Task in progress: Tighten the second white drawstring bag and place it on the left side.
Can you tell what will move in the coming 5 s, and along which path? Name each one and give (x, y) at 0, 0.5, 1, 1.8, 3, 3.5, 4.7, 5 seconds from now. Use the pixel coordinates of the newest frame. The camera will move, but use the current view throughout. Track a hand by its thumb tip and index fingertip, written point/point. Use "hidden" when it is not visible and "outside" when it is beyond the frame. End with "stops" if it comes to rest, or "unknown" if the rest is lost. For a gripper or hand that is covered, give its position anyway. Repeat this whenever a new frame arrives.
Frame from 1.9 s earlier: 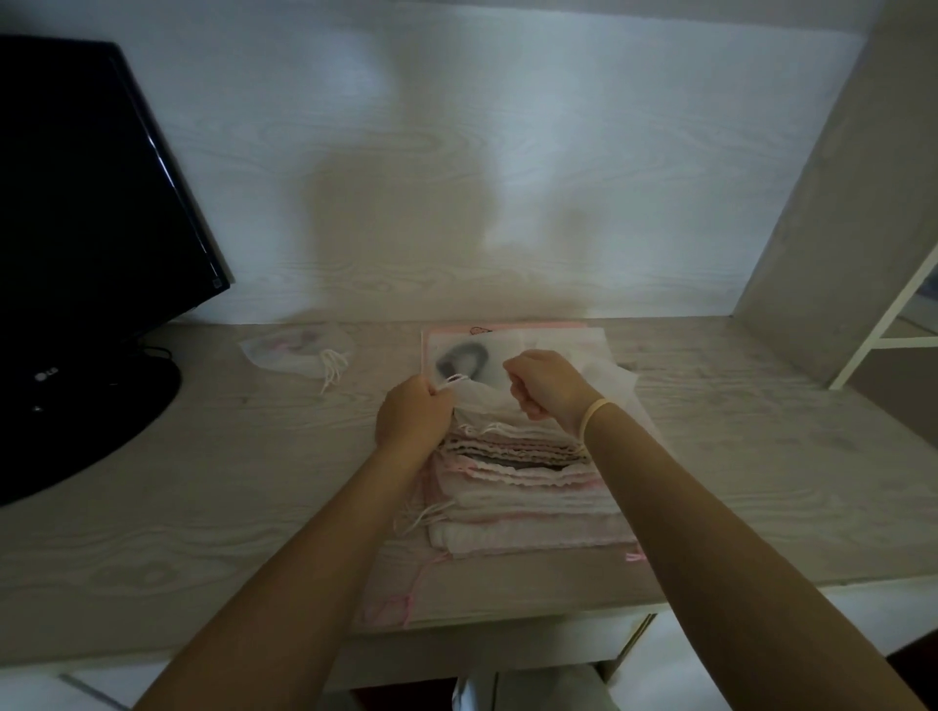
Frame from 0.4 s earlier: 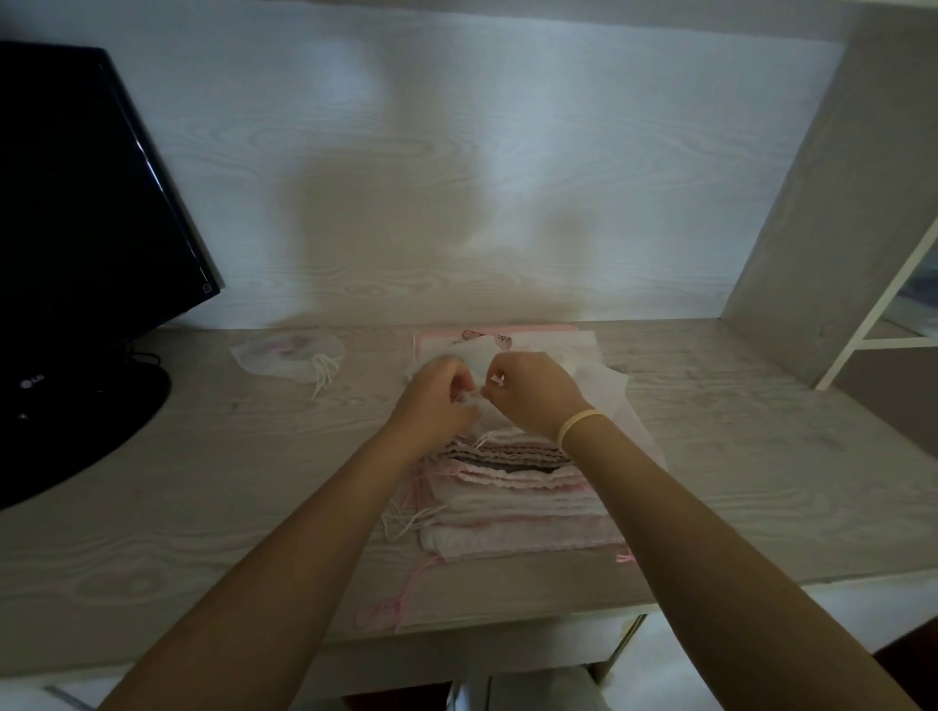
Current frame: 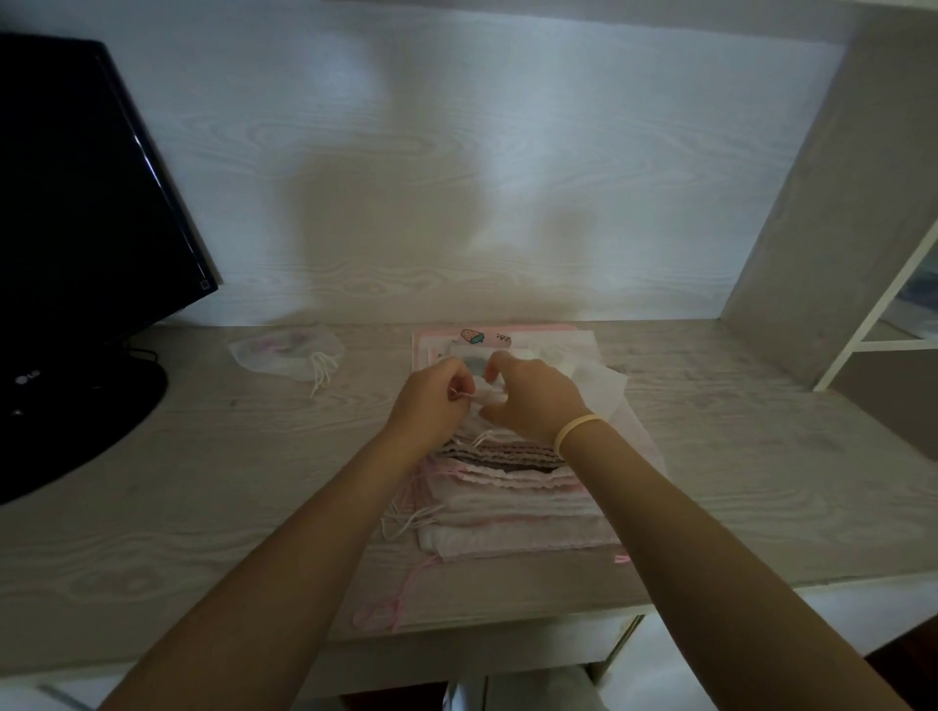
left hand: (463, 396)/(472, 392) (454, 372)/(458, 392) (471, 373)/(485, 384) (465, 383)/(467, 409) (467, 381)/(465, 387) (468, 382)/(458, 381) (470, 396)/(463, 389) (472, 399)/(468, 388)
right hand: (482, 401)/(491, 376) (476, 407)/(484, 402) (480, 405)/(483, 407) (480, 393)/(473, 386) (469, 403)/(476, 391) (462, 403)/(473, 392) (482, 401)/(480, 409) (480, 397)/(480, 397)

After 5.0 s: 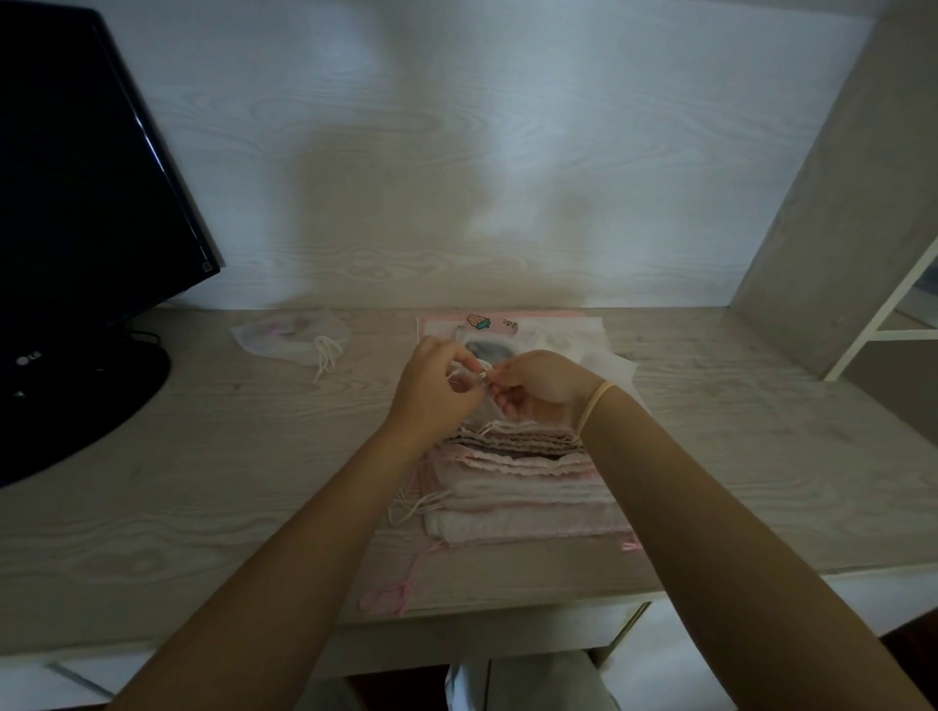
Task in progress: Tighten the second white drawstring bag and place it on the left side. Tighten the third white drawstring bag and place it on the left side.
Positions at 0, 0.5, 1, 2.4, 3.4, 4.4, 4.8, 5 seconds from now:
small white drawstring bag with dark item inside: (485, 362) (486, 360) (479, 363) (333, 338) stops
small white drawstring bag with pale item inside: (601, 368) (601, 368) (601, 368) (601, 368) (569, 365) (475, 359) (483, 343) (483, 343)
left hand: (479, 385)/(476, 374) (480, 378)/(476, 380) (457, 408)/(453, 409) (344, 372)/(333, 363) (501, 376)/(502, 393) (417, 364)/(426, 390) (436, 361)/(448, 354) (431, 359)/(440, 354)
right hand: (487, 383)/(488, 383) (488, 381)/(482, 382) (500, 368)/(497, 369) (389, 317)/(367, 301) (555, 396)/(569, 406) (537, 363)/(534, 376) (565, 349)/(557, 363) (591, 326)/(589, 349)

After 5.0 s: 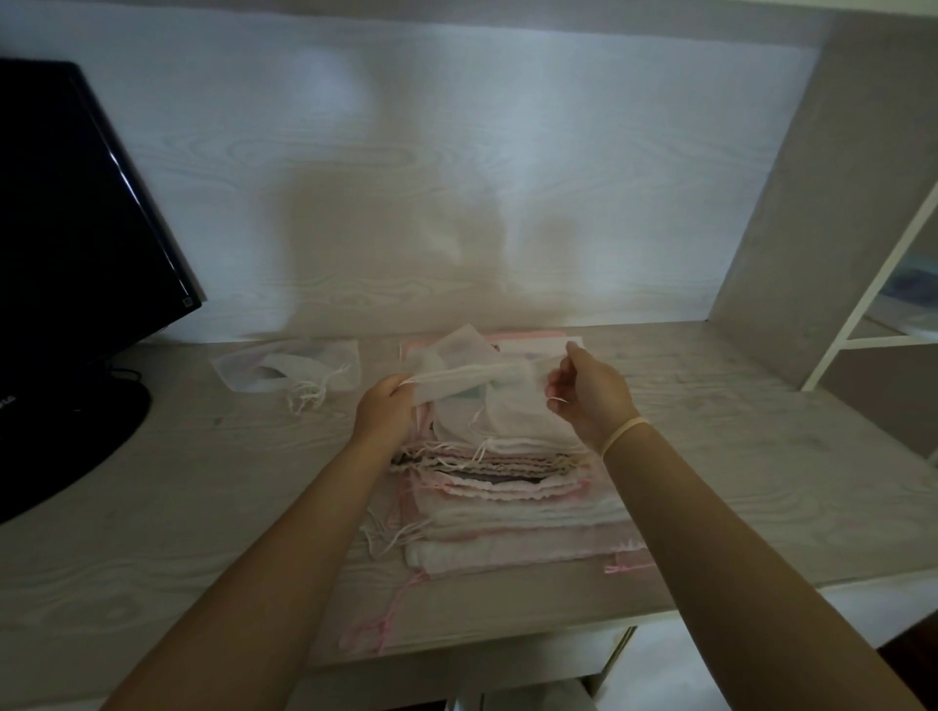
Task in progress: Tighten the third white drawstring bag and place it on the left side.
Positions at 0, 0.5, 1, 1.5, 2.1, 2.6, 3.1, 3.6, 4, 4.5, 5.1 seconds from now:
small white drawstring bag with pale item inside: (465, 367) (448, 385) (459, 384) (469, 390) (467, 391) (472, 385) (464, 383) (452, 388) (451, 383) (459, 379) (461, 381)
left hand: (410, 386)/(420, 380) (399, 397)/(402, 435) (406, 387)/(405, 405) (431, 375)/(420, 386) (467, 336)/(487, 349) (469, 419)/(481, 412) (455, 417)/(465, 424) (465, 431)/(477, 436) (466, 418)/(478, 432) (459, 401)/(467, 410) (463, 409)/(462, 393)
right hand: (566, 348)/(564, 370) (545, 362)/(566, 379) (529, 387)/(540, 405) (519, 386)/(537, 416) (448, 402)/(455, 401) (501, 347)/(489, 355) (512, 409)/(536, 411) (463, 367)/(468, 396) (472, 343)/(466, 342) (470, 390)/(480, 406) (476, 399)/(479, 412)

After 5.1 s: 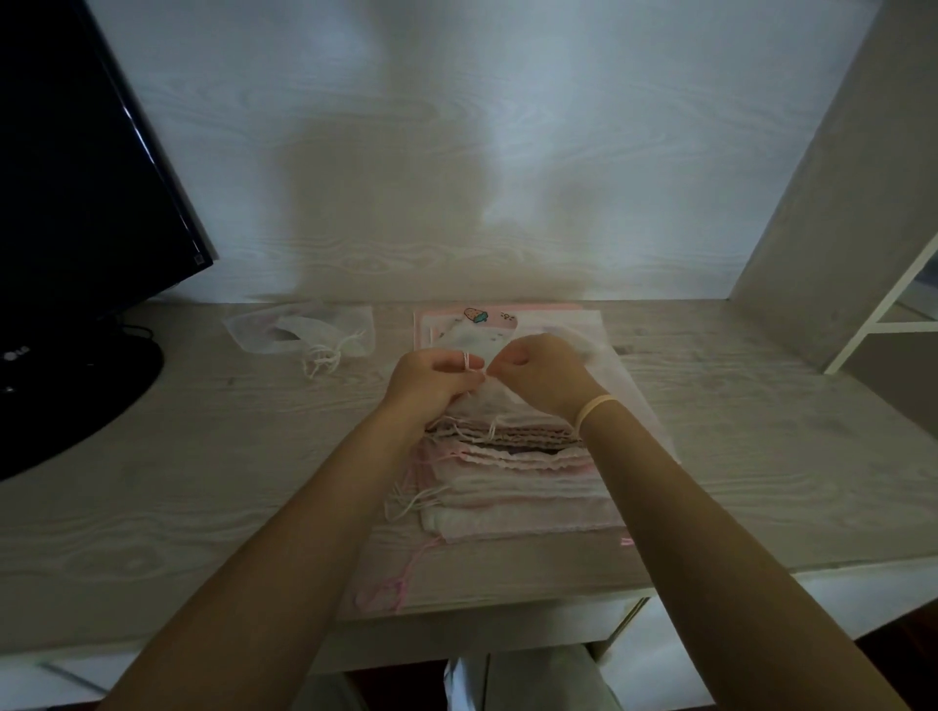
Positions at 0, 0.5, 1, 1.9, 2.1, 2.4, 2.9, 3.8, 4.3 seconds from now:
left hand: (481, 377)/(481, 361) (464, 380)/(467, 372) (460, 381)/(465, 370) (457, 365)/(470, 383) (457, 363)/(469, 384) (435, 363)/(442, 389) (431, 372)/(416, 334) (479, 347)/(494, 367) (499, 358)/(500, 363)
right hand: (495, 367)/(497, 380) (472, 377)/(469, 381) (475, 391)/(466, 392) (522, 311)/(515, 326) (521, 314)/(531, 334) (503, 342)/(515, 354) (513, 367)/(503, 360) (493, 370)/(494, 371) (509, 376)/(499, 363)

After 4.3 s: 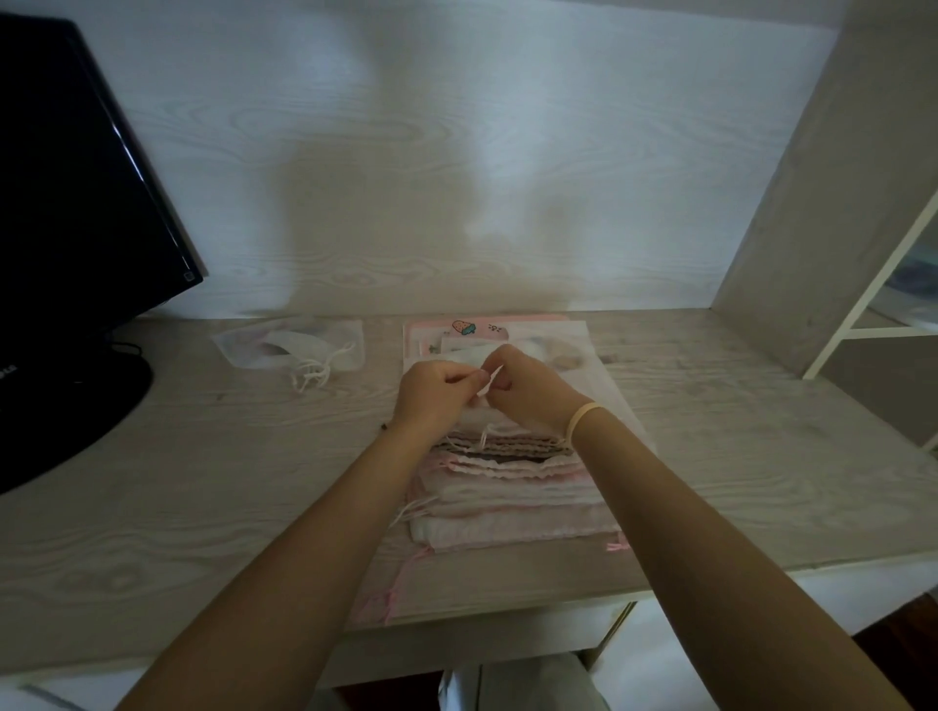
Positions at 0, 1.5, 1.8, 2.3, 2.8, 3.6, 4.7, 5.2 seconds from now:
left hand: (485, 370)/(487, 374) (469, 379)/(471, 400) (470, 378)/(472, 376) (472, 380)/(464, 374) (469, 392)/(460, 373) (462, 393)/(455, 385) (456, 399)/(436, 403) (444, 420)/(426, 418)
right hand: (496, 387)/(486, 375) (495, 389)/(489, 392) (477, 393)/(487, 380) (477, 393)/(478, 386) (474, 379)/(470, 373) (474, 395)/(479, 400) (500, 378)/(493, 373) (509, 382)/(509, 368)

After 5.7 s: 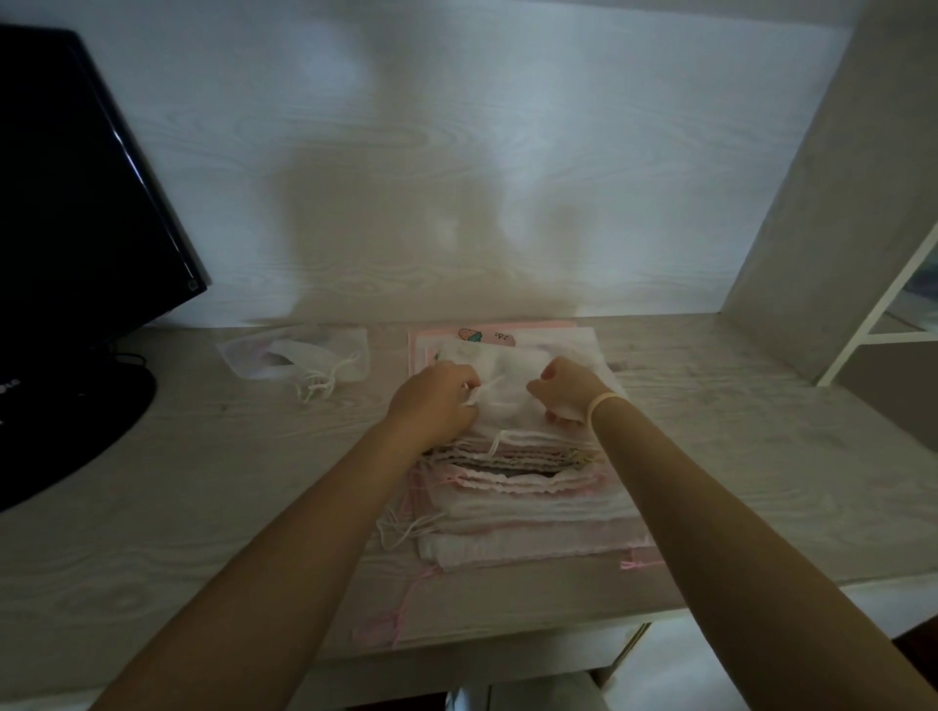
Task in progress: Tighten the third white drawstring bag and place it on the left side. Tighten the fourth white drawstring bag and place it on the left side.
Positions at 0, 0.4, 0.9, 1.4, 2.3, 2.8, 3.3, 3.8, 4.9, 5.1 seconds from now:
small white drawstring bag with pale item inside: (495, 378) (386, 288) (330, 339) (329, 355) stops
small white drawstring bag: hidden hidden hidden (533, 383) (517, 356) (484, 378) (485, 381) (487, 394) (502, 387) (492, 392)
left hand: (479, 403)/(478, 383) (383, 342)/(391, 321) (347, 350)/(337, 329) (496, 419)/(486, 419) (490, 394)/(467, 357) (410, 386)/(420, 392) (399, 385)/(398, 411) (355, 378)/(377, 404) (427, 364)/(421, 387) (435, 315)/(462, 324)
right hand: (535, 382)/(542, 385) (436, 314)/(427, 288) (391, 338)/(388, 343) (530, 415)/(555, 383) (520, 378)/(513, 379) (501, 395)/(504, 369) (549, 392)/(529, 397) (523, 356)/(566, 378) (544, 364)/(563, 384) (494, 372)/(502, 357)

